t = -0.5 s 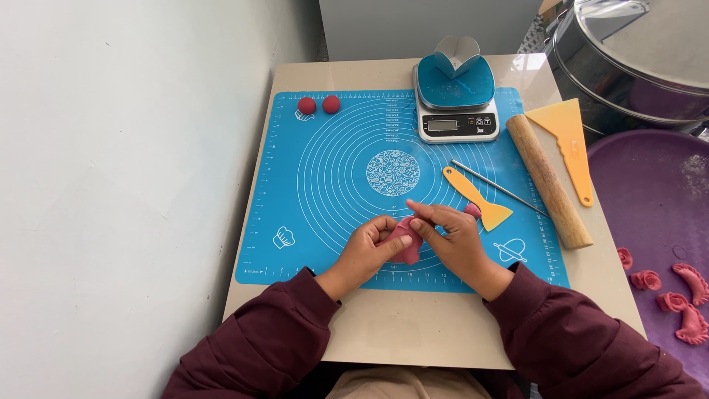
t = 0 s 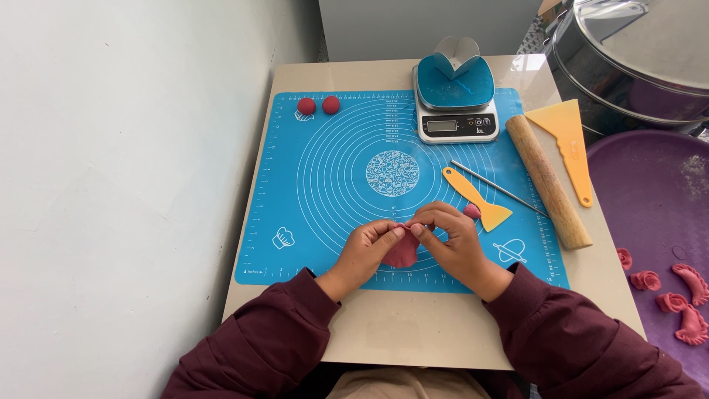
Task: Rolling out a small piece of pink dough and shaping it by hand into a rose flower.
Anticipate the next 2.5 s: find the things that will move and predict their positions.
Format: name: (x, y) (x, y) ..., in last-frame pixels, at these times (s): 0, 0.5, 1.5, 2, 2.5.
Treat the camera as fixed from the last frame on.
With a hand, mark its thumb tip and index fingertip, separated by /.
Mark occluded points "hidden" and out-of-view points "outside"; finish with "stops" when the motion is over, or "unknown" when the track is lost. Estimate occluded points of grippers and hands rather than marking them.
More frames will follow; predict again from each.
left hand: (401, 228)/(410, 232) (403, 234)/(402, 223) (403, 228)/(409, 228) (401, 235)/(397, 206) (406, 234)/(411, 223)

